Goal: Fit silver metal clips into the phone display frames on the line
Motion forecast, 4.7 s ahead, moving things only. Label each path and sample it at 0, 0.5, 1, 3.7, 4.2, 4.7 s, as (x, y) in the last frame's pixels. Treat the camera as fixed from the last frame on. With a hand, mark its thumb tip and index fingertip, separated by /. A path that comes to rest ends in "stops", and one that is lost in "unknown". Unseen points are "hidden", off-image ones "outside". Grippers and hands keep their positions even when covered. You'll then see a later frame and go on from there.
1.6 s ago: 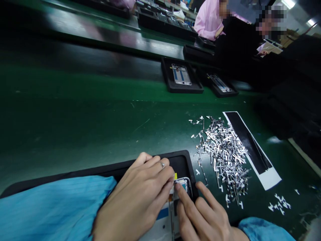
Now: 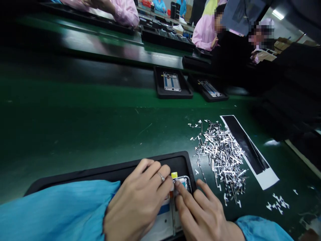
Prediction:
black tray with phone display frame: (173, 83) (173, 83) (173, 83) hidden hidden (128, 209)
left hand: (166, 180)/(170, 190) (157, 180)/(166, 190) (158, 174)/(150, 183) unknown
right hand: (186, 208)/(174, 199) (187, 211)/(172, 196) (187, 212)/(172, 198) (225, 159)/(217, 160) (232, 156)/(226, 157) (259, 162)/(251, 158)

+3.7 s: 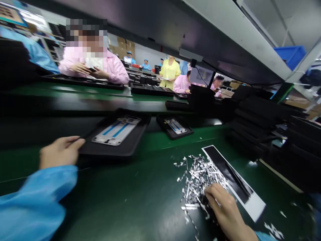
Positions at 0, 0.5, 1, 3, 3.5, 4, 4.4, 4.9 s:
thin silver metal clip: hidden hidden (220, 188) (245, 236) (168, 202) (137, 221) outside outside
right hand: (210, 194)/(204, 198) (214, 190)/(210, 192) (231, 191)/(225, 188) (261, 238)/(237, 234) (282, 226)/(280, 226) (251, 228)/(250, 223) outside outside

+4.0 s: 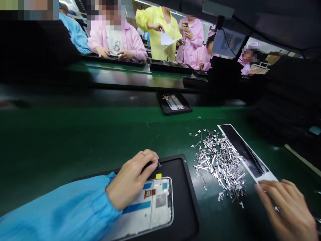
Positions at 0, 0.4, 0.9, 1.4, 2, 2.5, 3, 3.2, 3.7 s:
thin silver metal clip: (159, 163) (157, 179) (155, 178) (159, 179) (159, 177) hidden hidden hidden hidden
left hand: (156, 160)/(157, 167) (155, 173)/(154, 185) (154, 172)/(153, 186) (156, 171)/(158, 183) (154, 171)/(160, 182) (151, 174)/(156, 184) (149, 174)/(155, 187) (149, 176)/(154, 187) (147, 176)/(154, 188)
right hand: (258, 194)/(257, 191) (182, 203)/(175, 203) (172, 213)/(171, 220) (169, 204)/(166, 211) (168, 196)/(162, 203) (165, 197)/(161, 204) (162, 199)/(160, 204) (162, 198)/(160, 204) (161, 201)/(161, 203)

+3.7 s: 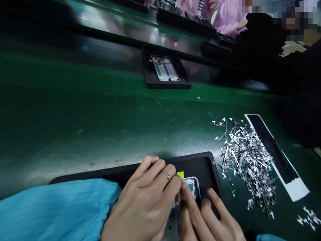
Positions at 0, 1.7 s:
left hand: (169, 183)/(176, 195) (164, 175)/(157, 176)

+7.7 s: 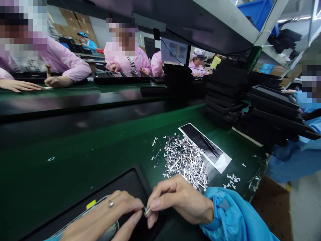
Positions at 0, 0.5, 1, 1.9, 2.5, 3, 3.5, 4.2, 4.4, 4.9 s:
thin silver metal clip: (146, 211) (119, 200) (101, 193) (99, 215) (95, 219) (98, 218) hidden hidden hidden hidden
right hand: (150, 208)/(149, 214) (188, 179)/(190, 192) (242, 172)/(241, 174) outside outside outside (102, 236)/outside (101, 238)/outside (101, 240)/outside (102, 240)/outside

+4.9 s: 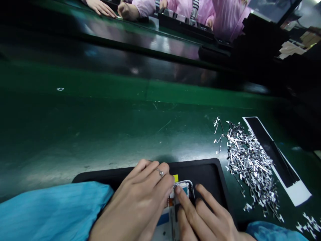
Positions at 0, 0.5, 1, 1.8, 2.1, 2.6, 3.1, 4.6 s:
left hand: (162, 187)/(174, 189) (160, 187)/(174, 188) (159, 193)/(176, 186) (159, 184)/(174, 189) (160, 188)/(175, 193) (159, 186)/(172, 189) (147, 190)/(165, 191) (135, 167)/(137, 169)
right hand: (191, 221)/(180, 214) (183, 217)/(180, 213) (183, 211)/(178, 211) (189, 213)/(186, 209) (185, 210)/(182, 208) (186, 213)/(181, 210) (182, 209)/(178, 206) (192, 218)/(182, 203)

